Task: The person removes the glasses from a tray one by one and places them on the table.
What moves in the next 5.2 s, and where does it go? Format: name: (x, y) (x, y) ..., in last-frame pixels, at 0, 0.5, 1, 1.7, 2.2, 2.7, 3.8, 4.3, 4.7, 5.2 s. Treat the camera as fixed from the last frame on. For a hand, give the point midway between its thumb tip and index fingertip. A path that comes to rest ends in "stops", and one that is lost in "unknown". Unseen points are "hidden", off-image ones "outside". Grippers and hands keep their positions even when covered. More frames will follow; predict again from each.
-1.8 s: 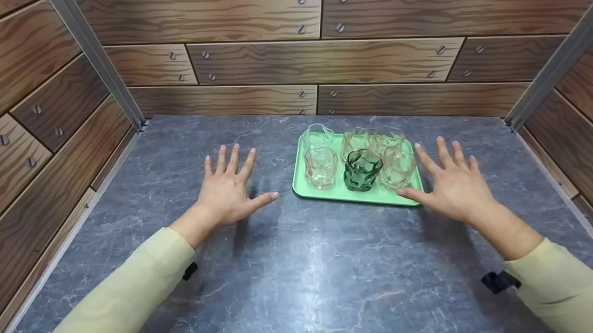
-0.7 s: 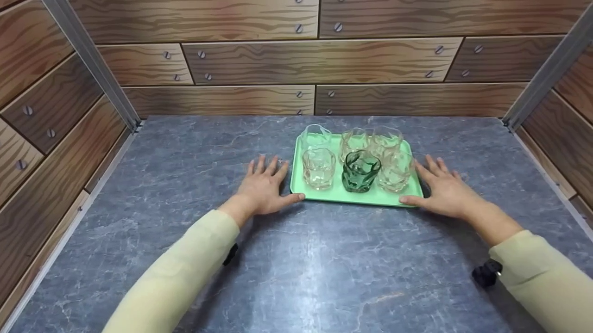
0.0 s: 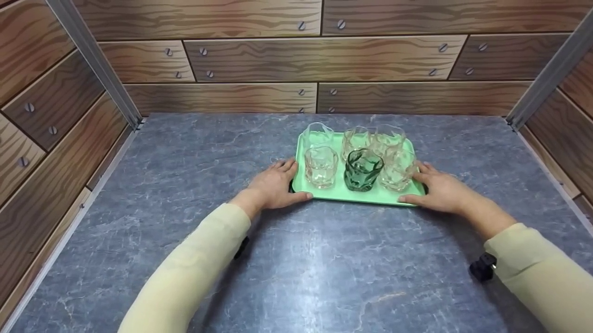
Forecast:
green plastic tray: (358, 169) (358, 169) (355, 176) (346, 194) (342, 204) (340, 211) stops
pink glass: (322, 166) (320, 166) (316, 173) (305, 195) (299, 208) (296, 214) stops
clear glass: (318, 139) (319, 139) (314, 143) (303, 162) (296, 172) (294, 178) stops
dark green glass: (363, 170) (363, 169) (359, 177) (350, 197) (346, 208) (344, 215) stops
pale pink glass: (358, 142) (357, 142) (354, 147) (344, 165) (338, 175) (337, 180) stops
pale amber glass: (388, 142) (387, 142) (385, 147) (376, 163) (373, 172) (371, 177) stops
pale amber glass: (399, 169) (398, 170) (395, 176) (388, 195) (385, 204) (384, 211) stops
left hand: (313, 182) (315, 190) (309, 198) (298, 223) (292, 236) (289, 242) (302, 209) (306, 209) stops
right hand: (410, 189) (410, 189) (406, 196) (401, 214) (399, 224) stops

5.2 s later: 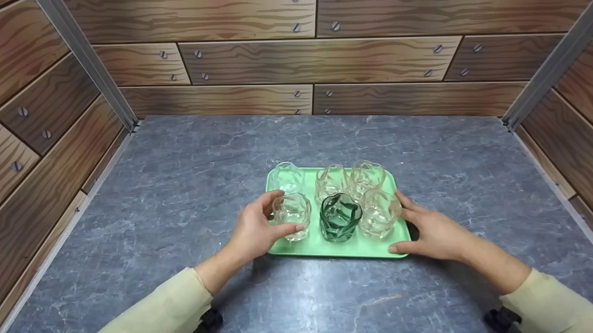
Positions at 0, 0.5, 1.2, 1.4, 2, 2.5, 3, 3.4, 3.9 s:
pink glass: (292, 216) (287, 218) (240, 168) (236, 152) (243, 136) (248, 143) stops
left hand: (302, 211) (298, 212) (248, 161) (245, 145) (252, 133) (256, 140) (257, 141) (257, 140) (249, 137)

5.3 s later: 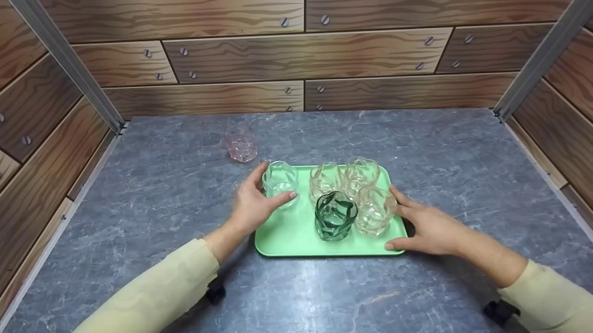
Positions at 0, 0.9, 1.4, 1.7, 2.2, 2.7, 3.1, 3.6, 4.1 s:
clear glass: (280, 184) (281, 187) (273, 178) (253, 166) (208, 145) (194, 139) (199, 142) (202, 145) (204, 147)
left hand: (290, 181) (290, 183) (281, 174) (261, 163) (217, 141) (203, 137) (208, 139) (211, 143) (211, 145)

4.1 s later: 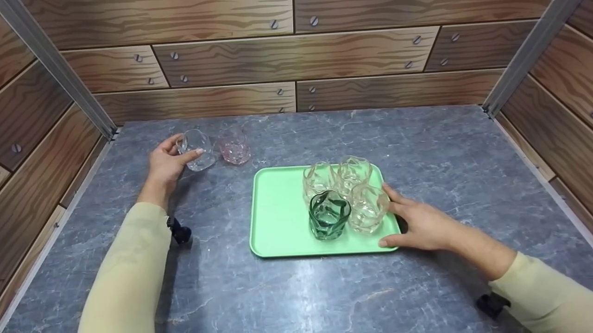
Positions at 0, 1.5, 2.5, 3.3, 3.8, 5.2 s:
dark green glass: (329, 215) (329, 215) (329, 215) (330, 213) (329, 213) (284, 192)
left hand: (204, 148) (201, 149) (291, 180) (334, 211) (336, 212) (291, 190)

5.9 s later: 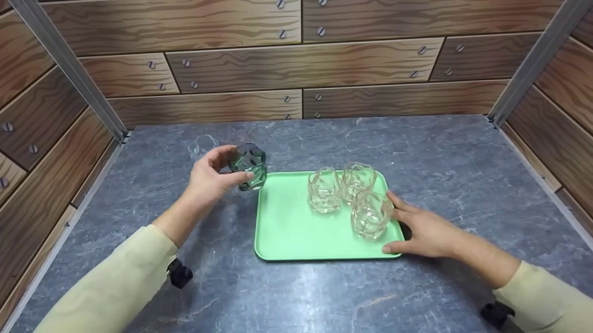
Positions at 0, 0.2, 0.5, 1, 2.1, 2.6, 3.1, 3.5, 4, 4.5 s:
dark green glass: (248, 166) (242, 165) (239, 169) (238, 172) stops
left hand: (256, 167) (250, 166) (245, 168) (246, 172) (243, 173) (251, 164) (310, 178) (334, 185) stops

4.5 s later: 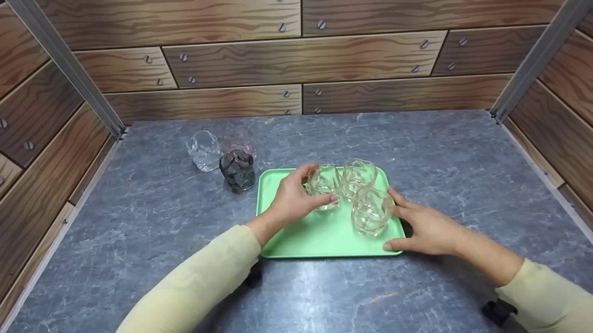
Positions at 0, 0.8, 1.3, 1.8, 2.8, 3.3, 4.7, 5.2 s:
pale pink glass: (324, 187) (325, 187) (308, 175) (272, 158) (200, 152) (186, 161) (193, 180) (195, 180)
left hand: (335, 185) (338, 186) (318, 175) (283, 158) (211, 151) (197, 158) (204, 176) (206, 176)

